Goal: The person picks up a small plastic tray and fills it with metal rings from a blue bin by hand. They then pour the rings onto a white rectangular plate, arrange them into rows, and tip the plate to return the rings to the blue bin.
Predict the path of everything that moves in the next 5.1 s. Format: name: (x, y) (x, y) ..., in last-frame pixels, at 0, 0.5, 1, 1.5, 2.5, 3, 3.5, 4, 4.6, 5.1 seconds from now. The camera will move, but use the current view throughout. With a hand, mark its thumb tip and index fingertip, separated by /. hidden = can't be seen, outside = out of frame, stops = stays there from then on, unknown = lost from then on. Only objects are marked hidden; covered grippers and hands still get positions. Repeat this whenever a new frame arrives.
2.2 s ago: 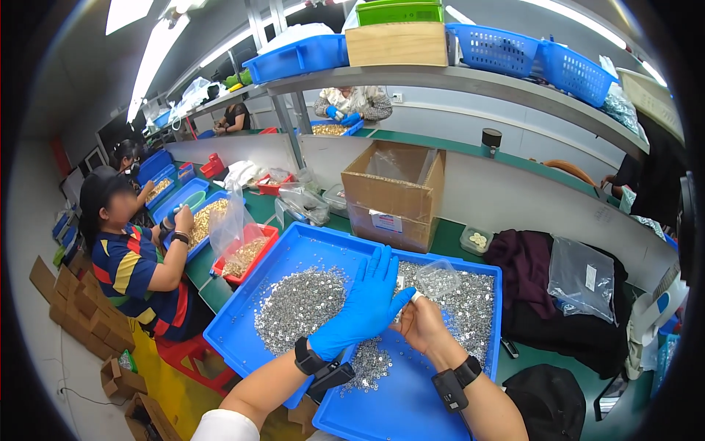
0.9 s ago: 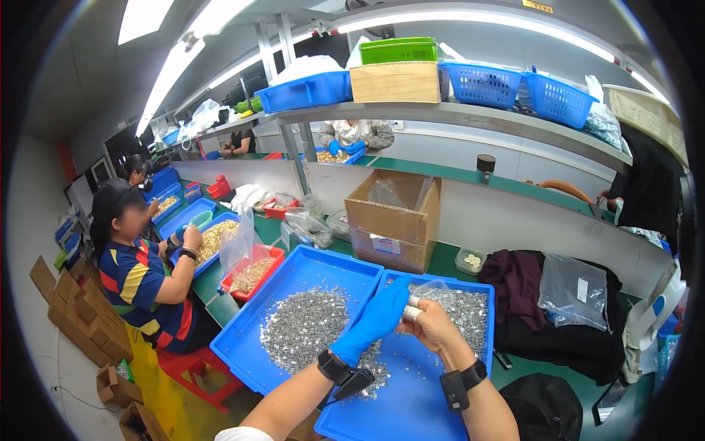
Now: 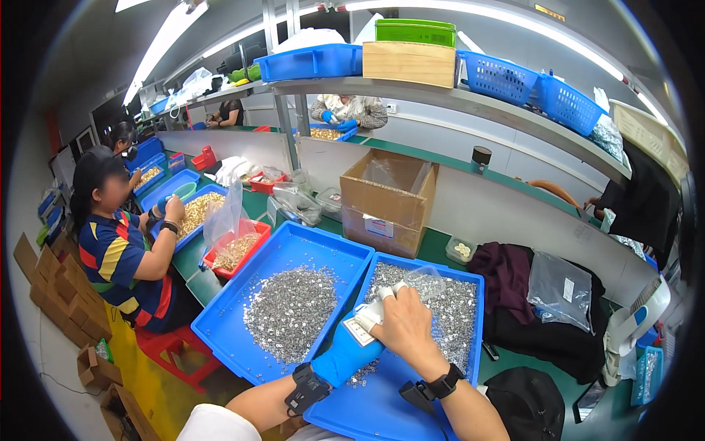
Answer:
small white rectangular plastic tray: (366, 323) (360, 334) (379, 325) (418, 292) (416, 292) (420, 288) (422, 288) (420, 288) (423, 283) (413, 280)
left hand: (388, 321)/(399, 314) (384, 335)/(390, 326) (364, 320)/(381, 314) (358, 311)/(382, 299) (359, 309)/(385, 300) (358, 310)/(383, 299) (355, 306)/(380, 295) (351, 306)/(377, 293) (343, 302)/(367, 289) (298, 282)/(299, 273)
right hand: (368, 320)/(387, 301) (363, 324)/(379, 299) (393, 296)/(387, 298) (432, 277)/(417, 278) (433, 275)/(418, 278) (432, 275)/(418, 279) (433, 275)/(419, 280) (434, 275)/(420, 279) (436, 273)/(422, 275) (431, 271)/(422, 268)

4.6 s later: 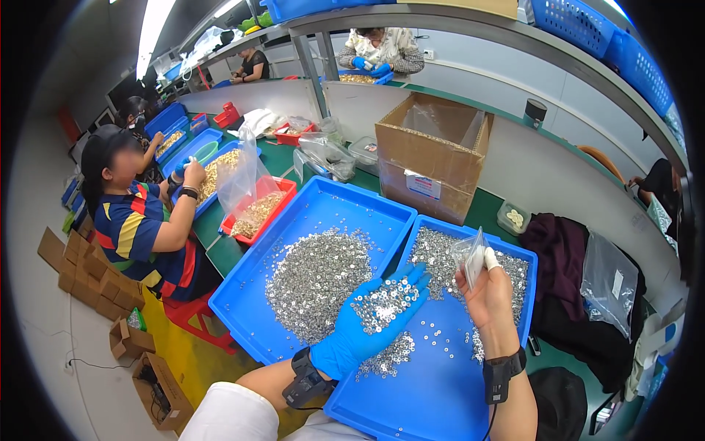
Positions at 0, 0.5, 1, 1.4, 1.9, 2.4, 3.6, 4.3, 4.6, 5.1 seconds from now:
small white rectangular plastic tray: (475, 260) (463, 254) (459, 286) (439, 264) (477, 311) (447, 288) (424, 296) stops
bunch of small metal rings: hidden hidden hidden hidden hidden hidden (422, 295) (412, 301) (415, 304) (413, 307)
left hand: (380, 280)/(409, 264) (328, 251)/(330, 238) (437, 294)/(457, 291) (427, 276)/(431, 268) (419, 289)/(419, 275) (429, 284)/(433, 269) (407, 270)/(434, 271) (402, 277)/(430, 275) stops
right hand: (491, 250)/(475, 250) (485, 245)/(474, 241) (474, 249)/(456, 245) (454, 260)/(447, 258) (485, 308)/(488, 306) (453, 289)/(455, 286) (448, 295)/(457, 267) (396, 342)/(415, 285) (402, 338)/(425, 280) (399, 342)/(418, 287)

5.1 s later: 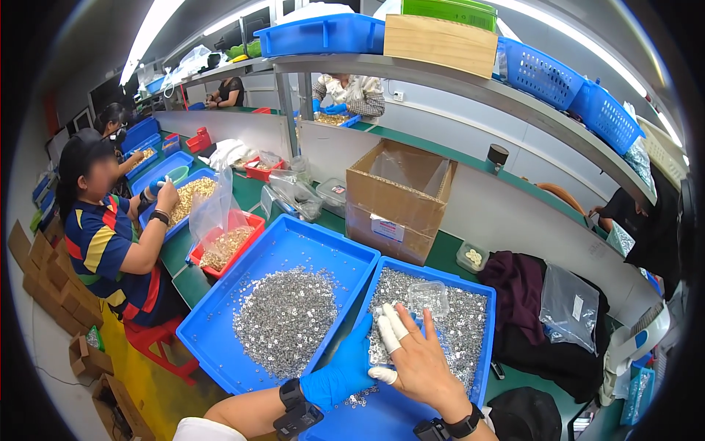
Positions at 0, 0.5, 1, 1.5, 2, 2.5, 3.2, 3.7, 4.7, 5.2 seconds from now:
bunch of small metal rings: (379, 341) (381, 340) (379, 342) (383, 340) (379, 342) (380, 344) (382, 342) (394, 344) (393, 344) (387, 338)
left hand: (371, 316)/(393, 314) (369, 317)/(392, 313) (373, 317)/(393, 313) (370, 315)/(396, 311) (371, 318)/(395, 311) (370, 318)/(395, 311) (369, 318)/(395, 312) (373, 322)/(404, 323) (377, 320)/(407, 321) (372, 318)/(398, 312)
right hand: (367, 373)/(383, 323) (375, 368)/(390, 318) (369, 373)/(384, 322) (394, 357)/(400, 314) unknown

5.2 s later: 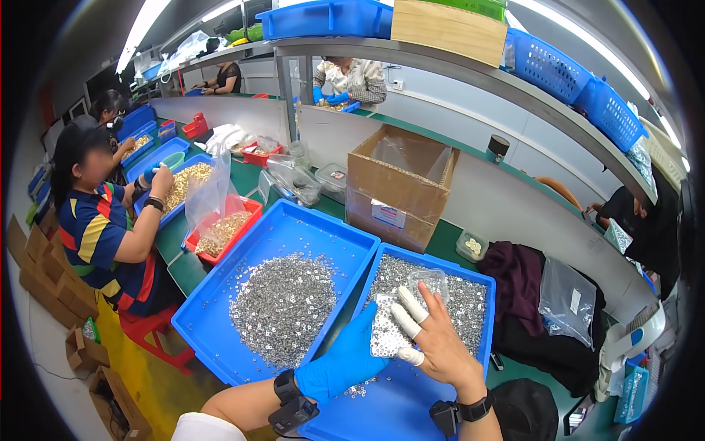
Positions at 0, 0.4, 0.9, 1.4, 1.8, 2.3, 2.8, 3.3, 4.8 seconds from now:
right hand: (391, 354)/(392, 310) (385, 358)/(391, 310) (372, 371)/(378, 321) (372, 372)/(382, 318) (378, 363)/(391, 311) (377, 358)/(388, 309) (402, 341)/(415, 296) (384, 357)/(400, 306) (387, 360)/(391, 315)

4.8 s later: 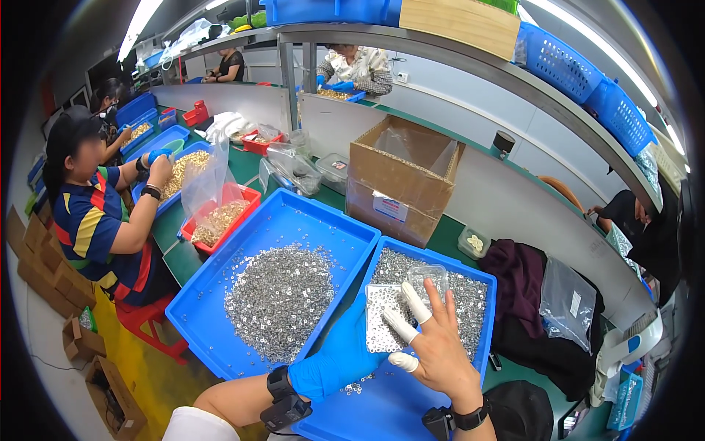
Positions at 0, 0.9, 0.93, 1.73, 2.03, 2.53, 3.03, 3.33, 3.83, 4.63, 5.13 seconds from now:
right hand: (385, 358)/(391, 312) (395, 342)/(415, 294) (394, 343)/(415, 294) (382, 352)/(399, 303) (394, 340)/(418, 291) stops

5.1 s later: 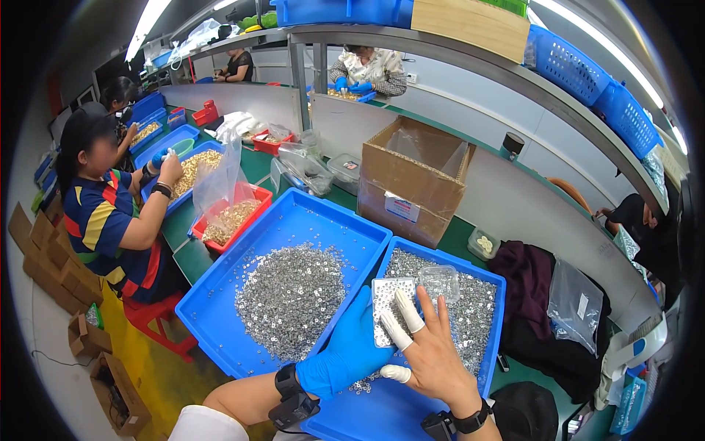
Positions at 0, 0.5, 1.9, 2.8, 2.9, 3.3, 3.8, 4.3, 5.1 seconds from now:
small white rectangular plastic tray: (394, 313) (399, 320) (397, 315) (406, 339) (405, 341) (404, 340) (402, 341) stops
bunch of small metal rings: (391, 311) (397, 320) (397, 315) (406, 339) (405, 341) (404, 340) (402, 341) stops
left hand: (372, 291)/(404, 286) (378, 297)/(409, 291) (375, 291)/(408, 289) (394, 314)/(420, 318) (393, 313)/(420, 317) stops
right hand: (378, 373)/(382, 320) (403, 340)/(408, 319) (405, 342)/(426, 292) (436, 308)/(424, 300) (435, 309)/(422, 302) (431, 313)/(417, 308) stops

